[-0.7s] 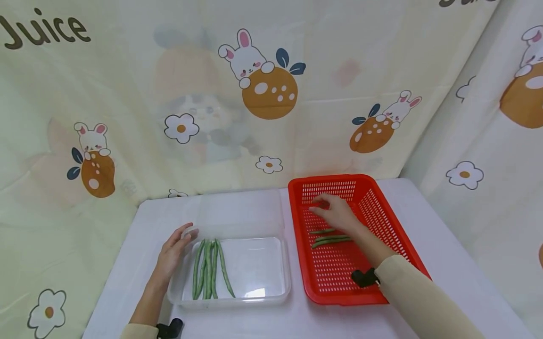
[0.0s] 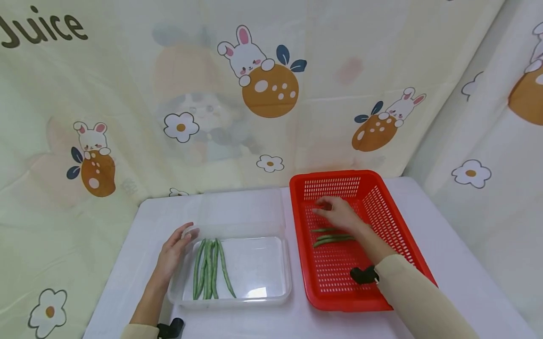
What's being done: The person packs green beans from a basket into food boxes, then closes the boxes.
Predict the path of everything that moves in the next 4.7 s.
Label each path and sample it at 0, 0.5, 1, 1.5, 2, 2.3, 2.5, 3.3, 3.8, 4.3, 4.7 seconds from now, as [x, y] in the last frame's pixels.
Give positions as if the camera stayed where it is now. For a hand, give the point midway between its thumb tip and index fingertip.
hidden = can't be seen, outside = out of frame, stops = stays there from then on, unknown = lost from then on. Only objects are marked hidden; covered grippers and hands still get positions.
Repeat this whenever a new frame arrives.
green bean: [327, 230] [327, 230] [327, 230] [318, 231] [316, 232] [316, 232] [313, 227] [332, 225] [319, 219] [302, 214] [279, 214]
right hand: [321, 206] [321, 217] [324, 227] [324, 228] [324, 230] [324, 229] [324, 225] [322, 196] [317, 189] [302, 178] [279, 179]

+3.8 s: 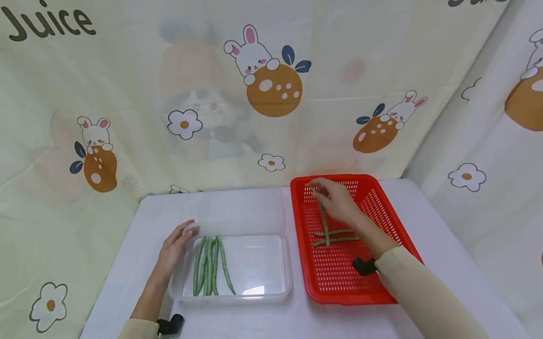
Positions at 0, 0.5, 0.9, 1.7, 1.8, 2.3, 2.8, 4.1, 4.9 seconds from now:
green bean: [323, 217] [309, 210] [288, 209] [253, 217] [247, 220] [237, 231] [227, 241] [220, 263] [218, 267]
right hand: [318, 189] [304, 178] [282, 178] [252, 184] [248, 186] [238, 197] [232, 207] [225, 234] [219, 238]

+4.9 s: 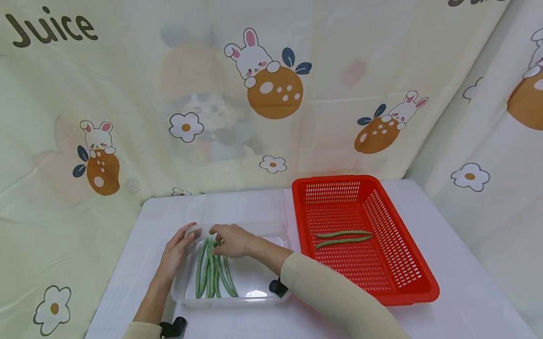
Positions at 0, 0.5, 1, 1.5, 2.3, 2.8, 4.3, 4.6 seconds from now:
right hand: [221, 240] [219, 225] [230, 216] [239, 209] [258, 199] [275, 197] [311, 199] [314, 200]

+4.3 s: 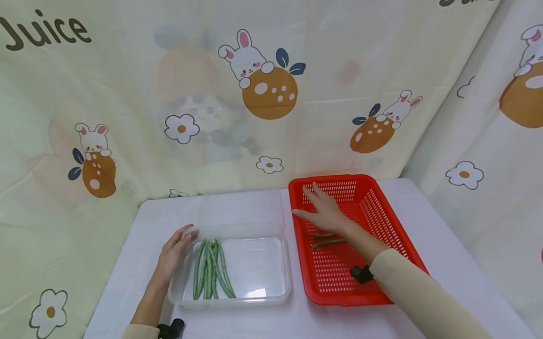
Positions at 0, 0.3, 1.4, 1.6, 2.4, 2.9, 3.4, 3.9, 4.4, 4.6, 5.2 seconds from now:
green bean: [328, 234] [328, 234] [328, 234] [328, 234] [319, 235] [319, 221] [330, 220] [310, 210] [287, 208] [278, 208] [262, 212]
right hand: [308, 199] [310, 200] [323, 232] [324, 233] [327, 236] [325, 221] [319, 202] [308, 188] [291, 180] [284, 179] [262, 185]

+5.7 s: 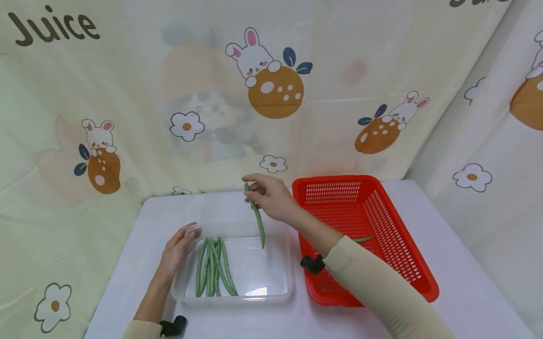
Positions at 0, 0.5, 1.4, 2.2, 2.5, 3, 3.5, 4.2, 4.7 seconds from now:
green bean: [258, 216] [250, 222] [233, 231] [225, 246] [221, 251] [220, 257] [221, 262] stops
right hand: [253, 189] [245, 194] [232, 207] [222, 221] [222, 225] [222, 231] [223, 234] [226, 241] [222, 238]

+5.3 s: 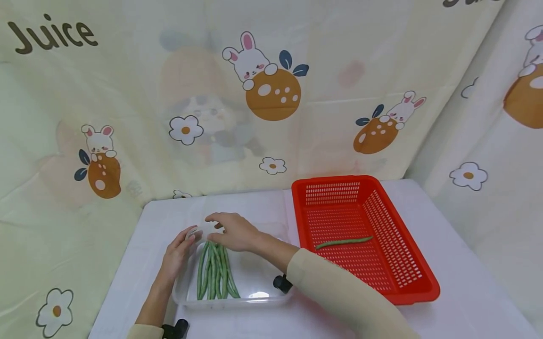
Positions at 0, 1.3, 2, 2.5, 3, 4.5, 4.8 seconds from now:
right hand: [218, 226] [244, 205] [262, 197] [275, 199] [290, 202] [310, 205] [313, 208]

